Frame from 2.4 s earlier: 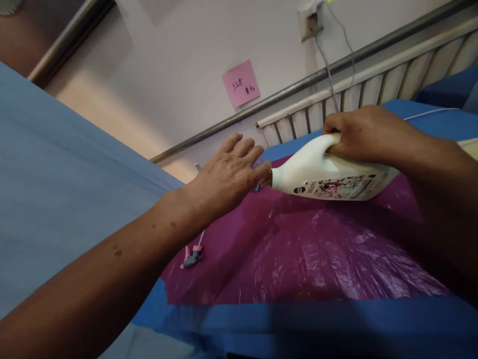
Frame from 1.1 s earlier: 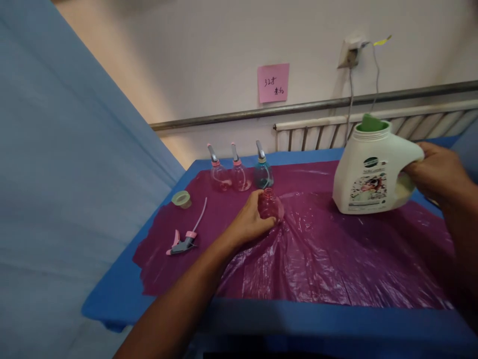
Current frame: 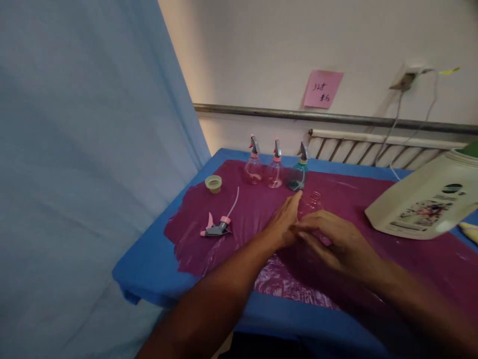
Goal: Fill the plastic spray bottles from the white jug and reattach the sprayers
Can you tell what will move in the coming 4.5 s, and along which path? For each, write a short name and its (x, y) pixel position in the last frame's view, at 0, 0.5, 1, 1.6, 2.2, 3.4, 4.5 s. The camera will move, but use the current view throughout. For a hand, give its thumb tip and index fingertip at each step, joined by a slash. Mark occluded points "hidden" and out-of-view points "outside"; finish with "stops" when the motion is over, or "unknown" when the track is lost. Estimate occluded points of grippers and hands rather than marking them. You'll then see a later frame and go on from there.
grey and pink trigger sprayer head: (217, 229) (212, 231) (309, 134) (332, 155) (324, 163) (320, 176) (321, 175)
left hand: (317, 228)/(303, 192) (312, 222)/(306, 194) (314, 222)/(305, 193) (317, 218)/(304, 189) (313, 218)/(304, 188) (313, 220)/(306, 182) (313, 219)/(314, 182)
right hand: (305, 235)/(295, 233) (219, 229)/(221, 228) (299, 161)/(293, 142) (323, 174)/(326, 167) (323, 182)/(318, 174) (317, 194)/(316, 189) (322, 194)/(317, 170)

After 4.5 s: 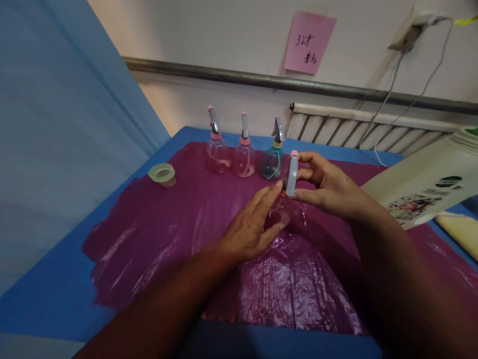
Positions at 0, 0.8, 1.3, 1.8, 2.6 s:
right hand: (291, 200)/(289, 163) (290, 197)/(286, 149) stops

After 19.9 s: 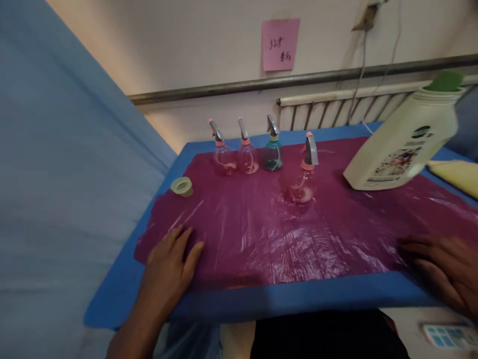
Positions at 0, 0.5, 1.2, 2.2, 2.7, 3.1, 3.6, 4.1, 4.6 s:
right hand: (413, 264)/(398, 251) (405, 249)/(397, 246) (404, 250)/(394, 248) (401, 245)/(402, 255) (403, 244)/(406, 256) (349, 157)/(340, 161) (321, 170)/(315, 159) (312, 180)/(309, 164) (314, 180)/(310, 169)

